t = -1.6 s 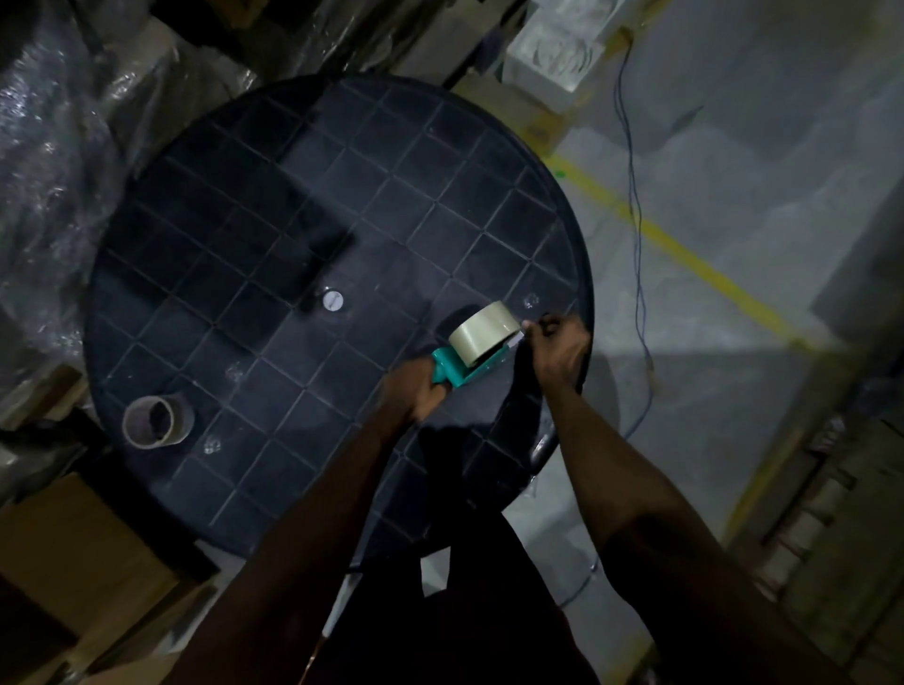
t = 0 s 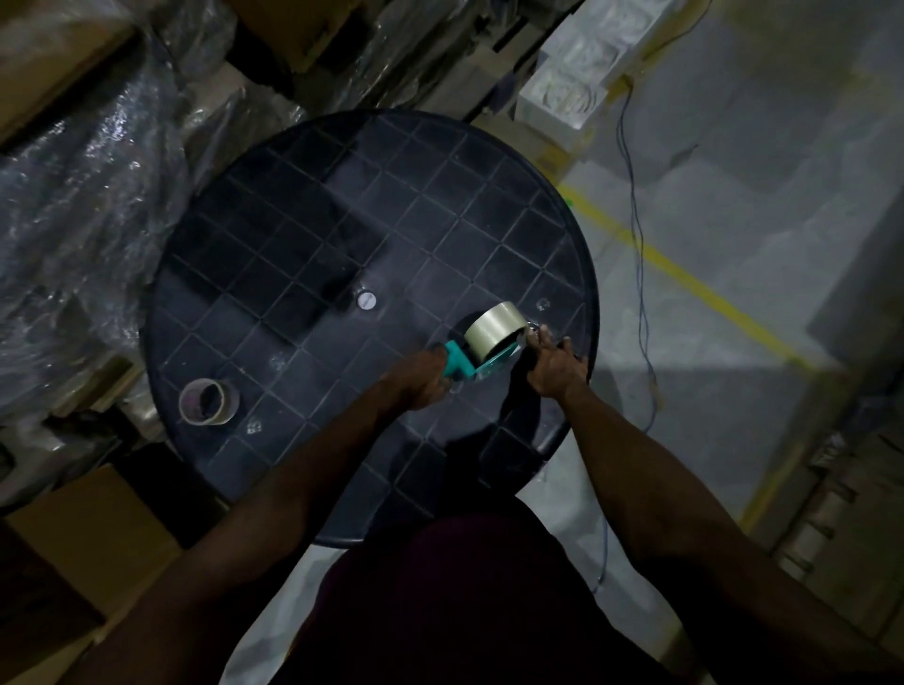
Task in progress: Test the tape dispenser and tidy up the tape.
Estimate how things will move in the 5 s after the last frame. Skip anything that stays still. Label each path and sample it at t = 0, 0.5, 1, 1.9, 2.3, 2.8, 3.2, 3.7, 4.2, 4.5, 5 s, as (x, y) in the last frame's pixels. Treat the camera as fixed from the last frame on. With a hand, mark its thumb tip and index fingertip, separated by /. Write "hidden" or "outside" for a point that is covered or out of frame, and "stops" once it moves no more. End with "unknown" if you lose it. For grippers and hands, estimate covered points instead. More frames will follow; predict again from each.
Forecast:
teal tape dispenser with tape roll: (480, 347) (499, 345) (491, 339) (363, 357) (325, 386) (338, 361) (333, 367) (322, 351) (323, 313) (330, 302) (332, 301)
left hand: (444, 377)/(436, 361) (458, 373)/(446, 373) (455, 365)/(447, 346) (396, 366)/(394, 368) (363, 409)/(373, 409) (373, 396)/(378, 385) (366, 388)/(372, 383) (349, 376)/(356, 376) (348, 340)/(351, 340) (356, 334)/(359, 333) (360, 349)/(364, 345)
right hand: (527, 373)/(531, 333) (525, 377)/(533, 346) (518, 376)/(528, 337) (475, 390)/(473, 389) (360, 366)/(371, 411) (344, 366)/(353, 368) (361, 384)/(356, 378) (351, 384)/(349, 374) (352, 349)/(343, 344) (363, 340)/(356, 335) (371, 351)/(367, 344)

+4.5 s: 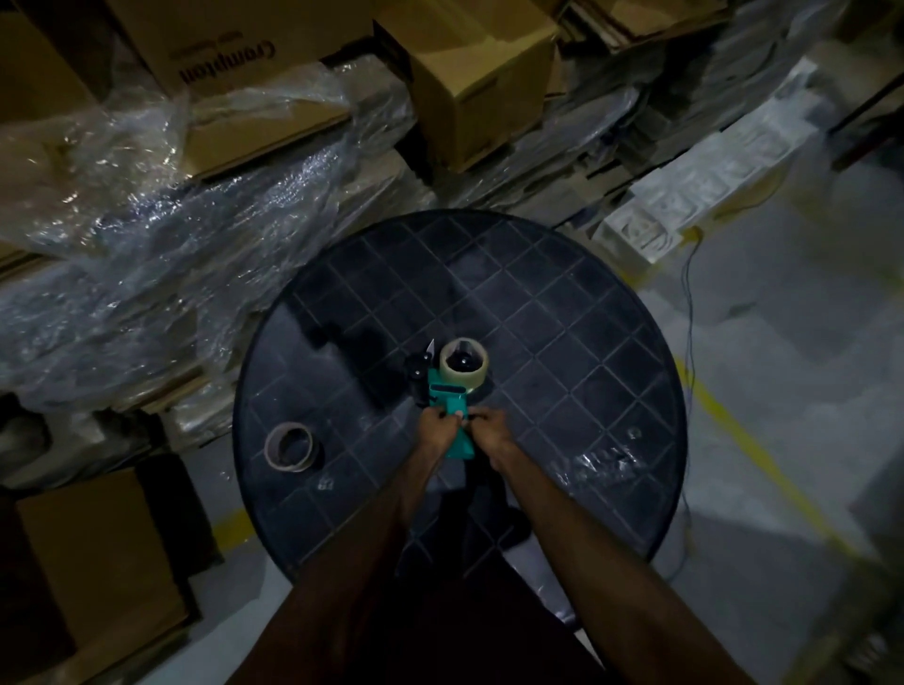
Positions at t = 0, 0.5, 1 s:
left hand: (458, 419)/(457, 417) (455, 434)/(458, 430) (443, 471)/(444, 468)
right hand: (463, 427)/(456, 419) (468, 440)/(463, 431) (465, 478)/(465, 467)

